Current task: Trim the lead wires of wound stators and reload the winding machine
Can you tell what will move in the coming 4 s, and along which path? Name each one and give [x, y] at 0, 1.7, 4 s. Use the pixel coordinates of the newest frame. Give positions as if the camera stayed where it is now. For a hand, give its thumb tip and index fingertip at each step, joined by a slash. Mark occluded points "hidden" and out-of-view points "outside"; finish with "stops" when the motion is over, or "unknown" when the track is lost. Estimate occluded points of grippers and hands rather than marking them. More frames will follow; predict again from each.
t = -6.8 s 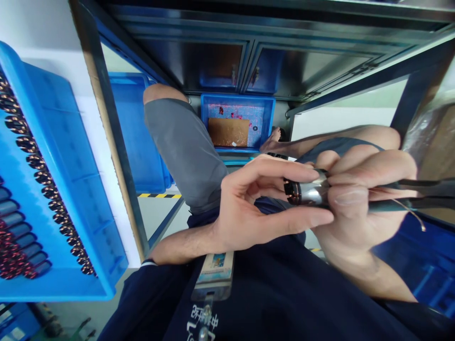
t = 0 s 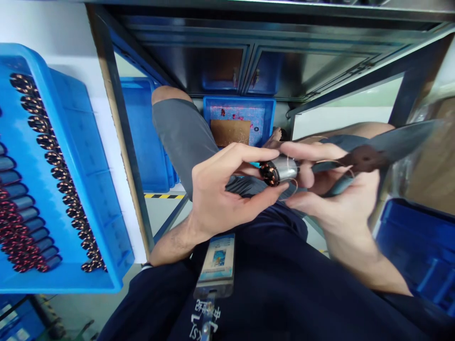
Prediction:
wire cutters with teal handles: hidden [393, 187] [226, 129]
copper-wound stator: [279, 170] [289, 168] [75, 298]
left hand: [296, 199]/[284, 156] [299, 183]/[293, 161] [44, 272]/[48, 260]

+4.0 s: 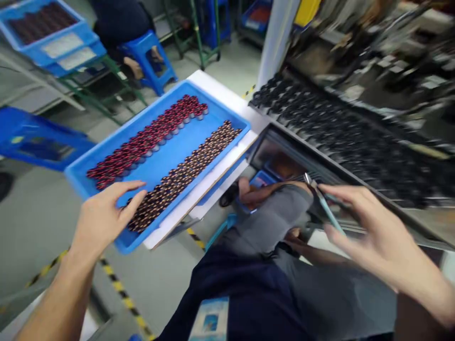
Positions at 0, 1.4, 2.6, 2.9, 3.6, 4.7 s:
wire cutters with teal handles: [323, 204] [362, 116] stops
left hand: [150, 191]/[151, 186] outside outside outside unknown

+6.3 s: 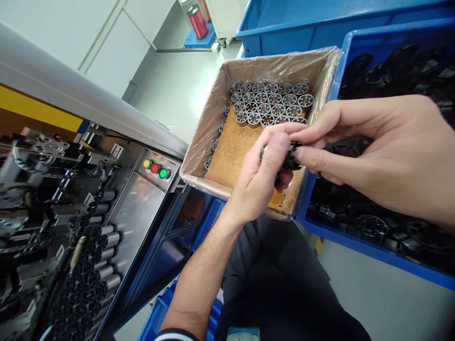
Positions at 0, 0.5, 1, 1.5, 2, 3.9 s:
steel stator core: [279, 154] [176, 178] [148, 189] [125, 225] stops
steel stator core: [283, 177] [278, 166] [274, 156] [270, 147] [276, 157] [273, 156]
handful of black plastic end caps: [341, 147] [331, 150] [324, 151] [344, 136] [342, 144] [314, 140]
left hand: [291, 129]/[307, 133] [173, 184]/[168, 177] [151, 209]/[127, 183] [257, 120]/[289, 136] [268, 114]/[313, 132] [261, 114]/[292, 148]

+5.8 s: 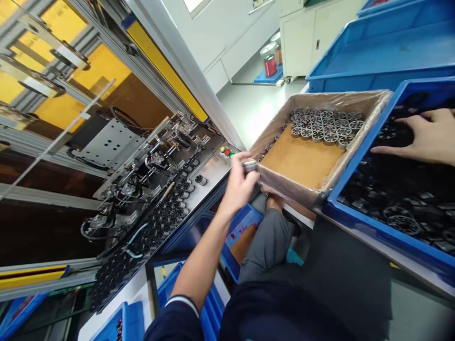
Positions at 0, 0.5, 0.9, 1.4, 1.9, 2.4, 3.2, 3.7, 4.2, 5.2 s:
steel stator core: [250, 167] [189, 188] [191, 193] stops
steel stator core: hidden hidden hidden hidden [290, 117] [327, 143] [326, 147] [328, 145] [330, 147] [321, 141]
steel stator core: hidden hidden hidden hidden [288, 127] [326, 156] [326, 163] [328, 162] [325, 160] [321, 156]
handful of black plastic end caps: hidden hidden hidden [422, 127] [401, 125] [374, 139] [373, 142] [369, 144] [384, 141] [391, 124]
left hand: [261, 168]/[255, 156] [209, 186]/[194, 178] [294, 140]/[291, 126] [301, 134]/[298, 123] [298, 113]/[298, 122] [336, 117]/[346, 140] [328, 124]/[352, 125] [334, 123]/[353, 128] [343, 116]/[341, 144] [321, 121]/[337, 133]

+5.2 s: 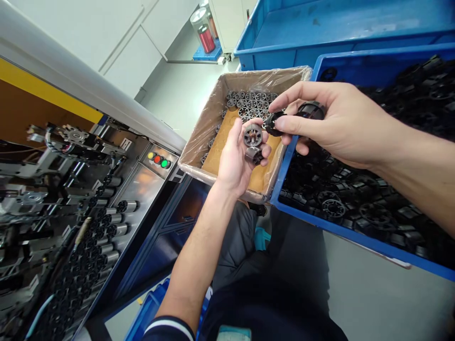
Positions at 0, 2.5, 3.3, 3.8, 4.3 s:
steel stator core: [252, 136] [124, 210] stops
steel stator core: [255, 155] [254, 135] [256, 144] stops
handful of black plastic end caps: [309, 114] [302, 127] [294, 130] [295, 134] [309, 123]
black plastic end cap: hidden [279, 126] [265, 142] [265, 143] [267, 141]
left hand: [246, 112]/[265, 126] [243, 109]/[264, 129] [257, 112]/[274, 135] [256, 117]/[282, 124] [257, 118]/[285, 126]
right hand: [263, 125]/[270, 116] [268, 132]/[275, 121] [262, 139]/[265, 136] [262, 139]/[268, 141] [274, 140]/[263, 127]

